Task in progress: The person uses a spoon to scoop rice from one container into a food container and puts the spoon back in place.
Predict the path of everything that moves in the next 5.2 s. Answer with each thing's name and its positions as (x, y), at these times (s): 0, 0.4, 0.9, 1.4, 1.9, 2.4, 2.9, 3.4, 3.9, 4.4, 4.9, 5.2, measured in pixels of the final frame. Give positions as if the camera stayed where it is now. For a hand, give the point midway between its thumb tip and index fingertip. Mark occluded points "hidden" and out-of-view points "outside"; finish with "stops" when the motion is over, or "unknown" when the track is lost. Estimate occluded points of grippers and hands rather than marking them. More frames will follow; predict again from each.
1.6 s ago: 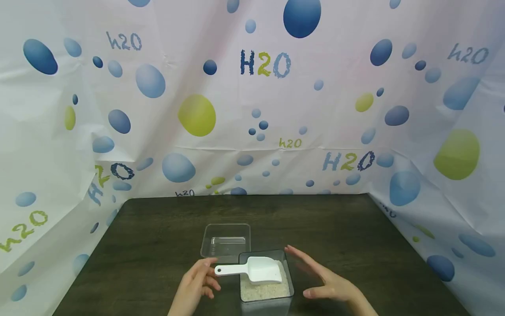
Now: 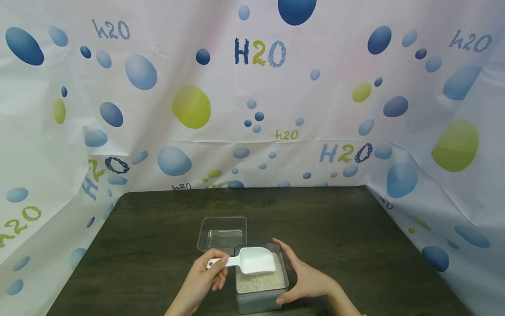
white plastic scoop: (246, 261) (238, 256) (239, 256) (246, 264) (250, 267) (245, 266) (243, 267) (241, 266) (227, 248) (207, 225) (214, 227) (216, 227)
left hand: (229, 260) (222, 254) (230, 250) (236, 262) (238, 267) (228, 266) (223, 272) (221, 272) (207, 254) (192, 231) (199, 229) (201, 229)

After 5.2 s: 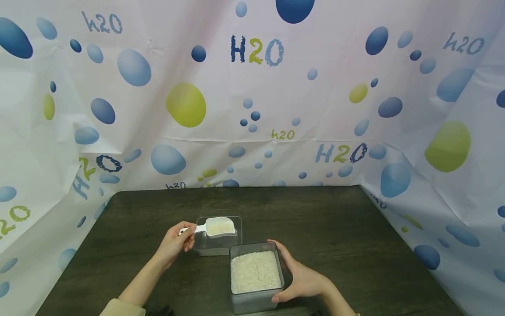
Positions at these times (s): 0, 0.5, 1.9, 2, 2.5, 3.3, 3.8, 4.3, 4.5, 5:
white plastic scoop: (211, 227) (214, 231) (215, 235) (215, 234) (212, 226) (212, 226) (227, 254) (237, 263) (239, 264) (240, 265)
left hand: (196, 229) (200, 230) (209, 234) (209, 234) (199, 229) (192, 229) (212, 251) (232, 264) stops

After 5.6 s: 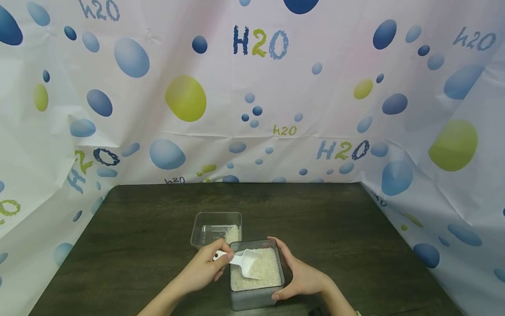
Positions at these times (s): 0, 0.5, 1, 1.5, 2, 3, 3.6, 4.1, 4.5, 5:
white plastic scoop: (245, 262) (245, 260) (241, 260) (240, 260) (239, 260) (224, 238) (207, 226) stops
left hand: (234, 258) (229, 257) (223, 261) (220, 265) (220, 265) (203, 244) (190, 230) (189, 229) (192, 228) (194, 227)

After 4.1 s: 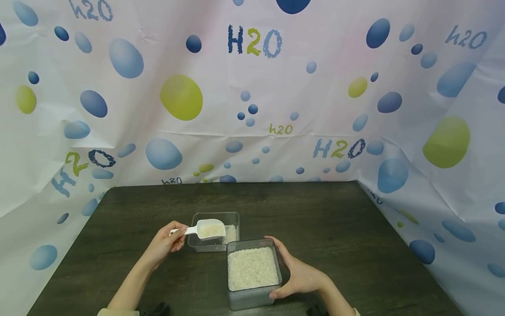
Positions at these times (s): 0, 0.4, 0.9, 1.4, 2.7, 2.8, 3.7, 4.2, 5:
white plastic scoop: (202, 229) (203, 230) (204, 230) (205, 228) (206, 224) (206, 224) (219, 248) (228, 260) (235, 261)
left hand: (186, 230) (188, 229) (191, 228) (193, 225) (188, 225) (187, 226) (199, 248) (215, 258) (227, 259)

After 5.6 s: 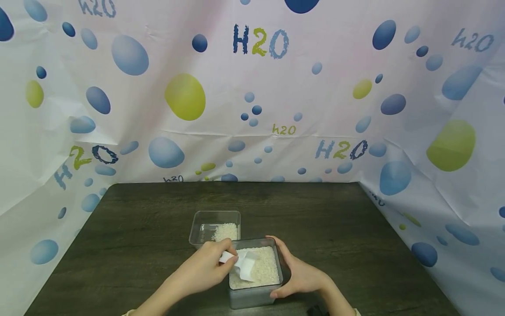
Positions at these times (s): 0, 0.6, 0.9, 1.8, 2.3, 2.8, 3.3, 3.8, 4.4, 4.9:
white plastic scoop: (242, 262) (243, 265) (244, 264) (241, 262) (239, 261) (237, 261) (235, 258) (228, 250) (198, 222) (197, 225)
left hand: (237, 260) (235, 260) (234, 260) (226, 261) (220, 265) (218, 267) (217, 264) (209, 256) (181, 229) (181, 230)

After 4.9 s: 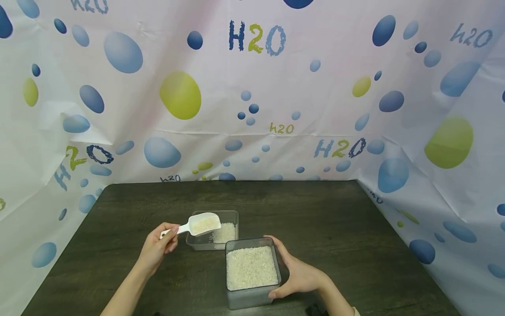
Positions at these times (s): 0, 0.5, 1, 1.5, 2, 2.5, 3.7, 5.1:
white plastic scoop: (194, 226) (195, 231) (198, 234) (198, 231) (195, 229) (194, 227) (216, 232) (238, 265)
left hand: (178, 230) (179, 232) (185, 233) (185, 229) (186, 227) (182, 226) (196, 230) (233, 265)

